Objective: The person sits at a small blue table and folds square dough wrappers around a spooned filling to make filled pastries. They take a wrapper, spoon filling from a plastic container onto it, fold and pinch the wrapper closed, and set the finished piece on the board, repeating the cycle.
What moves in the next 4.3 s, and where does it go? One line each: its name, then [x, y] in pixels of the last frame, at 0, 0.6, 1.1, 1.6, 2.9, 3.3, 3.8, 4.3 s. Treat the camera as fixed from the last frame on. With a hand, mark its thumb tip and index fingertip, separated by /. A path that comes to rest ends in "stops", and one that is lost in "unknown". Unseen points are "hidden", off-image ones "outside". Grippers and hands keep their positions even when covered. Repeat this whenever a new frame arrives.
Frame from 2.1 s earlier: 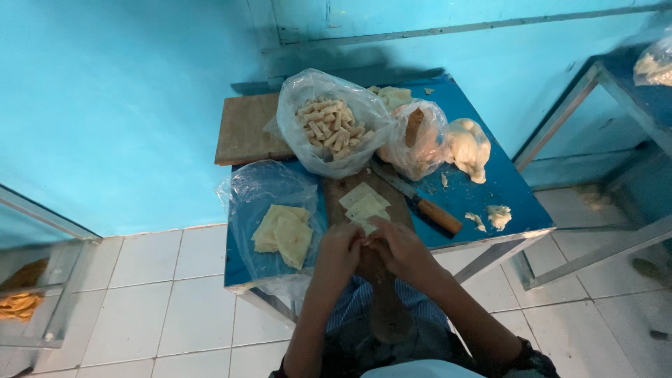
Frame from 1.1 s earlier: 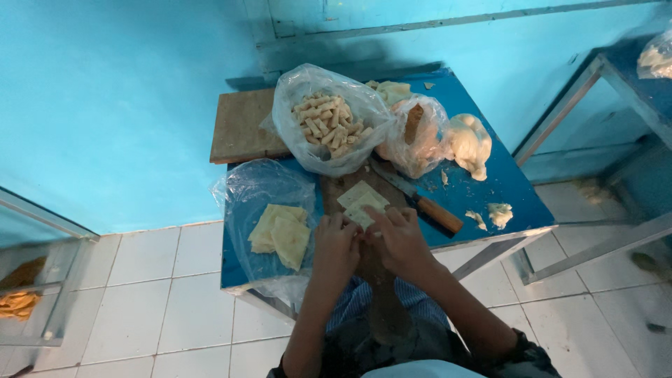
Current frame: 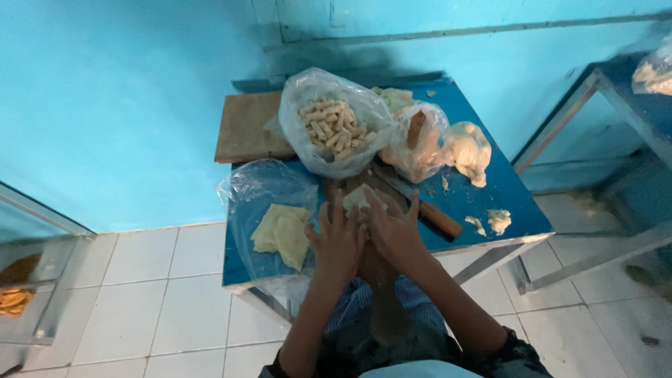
square dough wrapper: [360, 215] [395, 254] hidden hidden hidden hidden hidden hidden
small white plastic spoon: hidden hidden hidden hidden hidden [447, 160] [474, 172] [420, 246]
left hand: [362, 226]/[353, 205] [390, 265]/[395, 244] [392, 271]/[382, 249] [389, 268]/[377, 248] [387, 249]/[382, 229] [389, 245]/[383, 224] [387, 254]/[381, 232] [383, 261]/[371, 230]
right hand: [369, 227]/[364, 199] [405, 255]/[412, 200] [427, 267]/[406, 217] [428, 209]/[438, 174] [439, 158]/[458, 126] [454, 155]/[478, 136] [510, 170]/[534, 158] [447, 241]/[467, 228]

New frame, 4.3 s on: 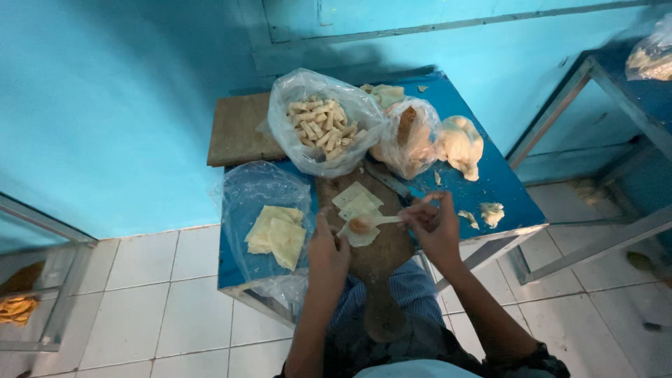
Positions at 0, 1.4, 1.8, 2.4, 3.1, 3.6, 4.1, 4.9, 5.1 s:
square dough wrapper: [360, 233] [358, 235] [351, 237] [348, 233] [365, 229] [363, 227] [366, 227] [364, 219] [362, 216]
left hand: [343, 237]/[330, 208] [349, 239]/[347, 222] [346, 243]/[346, 238] [346, 243]/[347, 237] [358, 241]/[357, 236] [359, 243]/[357, 234] [357, 231]/[358, 228] [355, 222]/[352, 209] [354, 217]/[347, 201]
right hand: [406, 215]/[424, 200] [381, 230]/[389, 200] [366, 237]/[370, 209] [359, 249]/[358, 217] [368, 241]/[366, 219] [369, 240]/[360, 214] [373, 229]/[360, 205] [375, 232]/[363, 208] [368, 220]/[358, 194]

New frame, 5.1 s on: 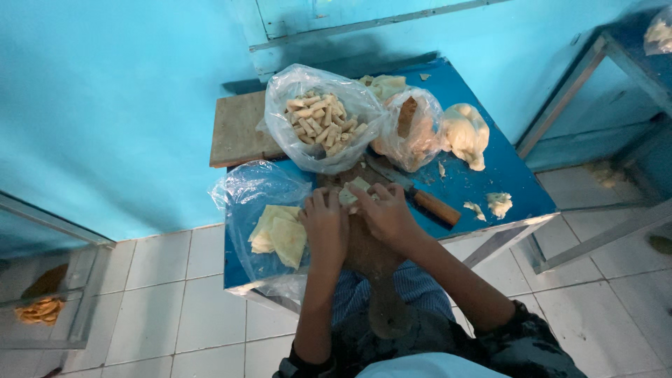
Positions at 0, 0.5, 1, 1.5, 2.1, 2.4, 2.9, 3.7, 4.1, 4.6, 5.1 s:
square dough wrapper: [352, 207] [353, 210] [356, 213] [363, 214] [372, 232] hidden hidden hidden hidden hidden hidden
square dough wrapper: [357, 207] [357, 207] [357, 207] [357, 207] [357, 207] [357, 207] [370, 216] [367, 221] stops
left hand: [347, 209]/[338, 191] [347, 218]/[349, 209] [350, 222]/[349, 211] [352, 222]/[349, 215] [358, 230]/[347, 215] [354, 225]/[349, 219] [356, 217]/[347, 203] [352, 225]/[340, 207] [353, 227]/[345, 209] [351, 229]/[342, 208] [347, 226]/[338, 209]
right hand: [362, 211]/[349, 184] [364, 215]/[354, 183] [364, 218]/[355, 189] [367, 221]/[362, 182] [373, 244]/[352, 199] [378, 183]/[348, 149] [406, 133]/[412, 125] [401, 128]/[409, 107] [398, 136]/[411, 111] [395, 131]/[406, 110] [403, 113]/[414, 91]

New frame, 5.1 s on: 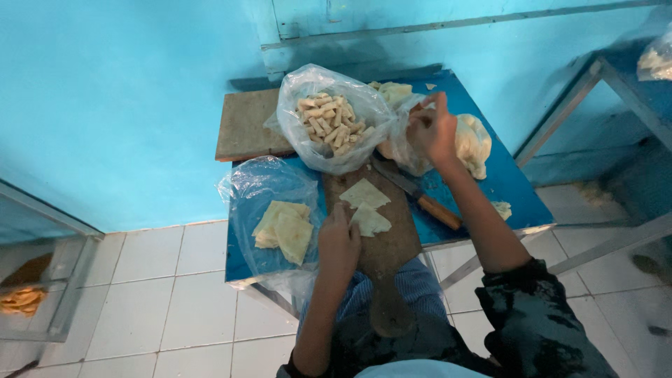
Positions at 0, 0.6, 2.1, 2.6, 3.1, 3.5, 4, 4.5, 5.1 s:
square dough wrapper: [370, 222] [379, 225] [383, 219] [382, 223] [382, 222] [382, 224] [376, 225] [368, 222] [368, 219]
small white plastic spoon: [420, 113] [436, 128] [396, 214] [397, 216] [401, 207] [437, 126] hidden hidden hidden
left hand: [355, 222]/[347, 205] [361, 228]/[355, 207] [362, 229]/[360, 216] [363, 239]/[371, 222] [363, 232]/[361, 221] [365, 232]/[362, 220] [365, 235]/[364, 222] stops
right hand: [413, 116]/[426, 95] [461, 115]/[484, 107] [426, 207]/[439, 199] [427, 210]/[440, 201] [436, 201]/[452, 192] [456, 140]/[468, 117] [390, 232]/[392, 202] [376, 232]/[380, 216] [379, 237]/[384, 212]

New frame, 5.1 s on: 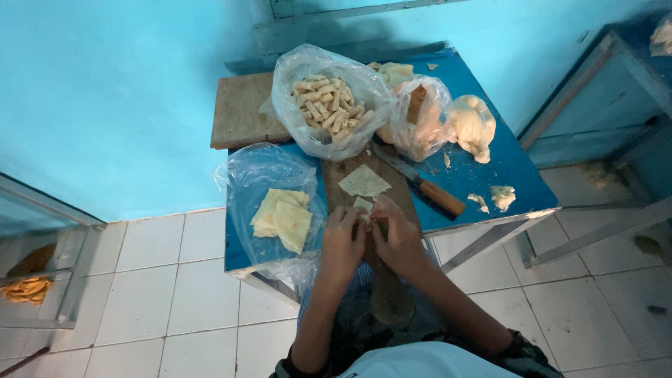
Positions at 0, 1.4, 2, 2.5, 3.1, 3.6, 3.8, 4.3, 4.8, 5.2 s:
left hand: [362, 224]/[362, 212] [363, 225]/[366, 217] [362, 221]/[368, 214] [361, 217]/[362, 212] [361, 210]/[363, 200] [355, 206]/[356, 193] [360, 201]/[353, 182] [382, 216]/[364, 189] [364, 199]/[350, 183] [366, 189]/[353, 180]
right hand: [376, 225]/[381, 199] [375, 216]/[370, 182] [376, 217]/[377, 205] [373, 217]/[374, 183] [370, 209]/[368, 187] [380, 213]/[369, 188] [375, 202]/[375, 174] [386, 215]/[382, 179] [419, 126]/[428, 88] [420, 133]/[424, 111]

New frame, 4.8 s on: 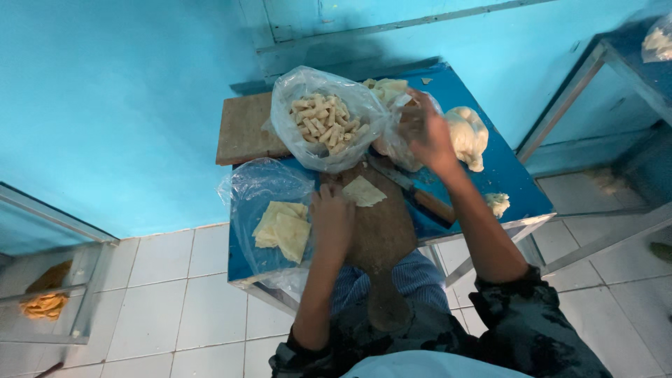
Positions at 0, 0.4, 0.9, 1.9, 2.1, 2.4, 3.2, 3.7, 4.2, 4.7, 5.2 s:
square dough wrapper: [363, 192] [367, 192] [363, 189] [368, 229] [368, 230] [368, 231] [366, 233] [370, 235] [374, 234] [368, 229] [368, 227]
small white plastic spoon: hidden hidden hidden [388, 213] [387, 221] [388, 227] hidden hidden hidden hidden hidden
left hand: [353, 204]/[339, 190] [356, 196]/[344, 188] [354, 194]/[347, 181] [349, 245]/[349, 228] [347, 244]/[347, 229] [349, 242]/[347, 229] [353, 246]/[345, 227] [351, 246]/[337, 226] [366, 240]/[365, 234] [365, 243]/[363, 232] [370, 244]/[368, 236]
right hand: [401, 133]/[407, 96] [406, 141]/[409, 119] [408, 123]/[421, 99] [414, 206]/[426, 190] [416, 219]/[419, 212] [417, 230]/[406, 225] [383, 235]/[363, 218] [392, 235]/[374, 230] [392, 234]/[395, 203] [382, 242]/[381, 225] [379, 244]/[381, 210]

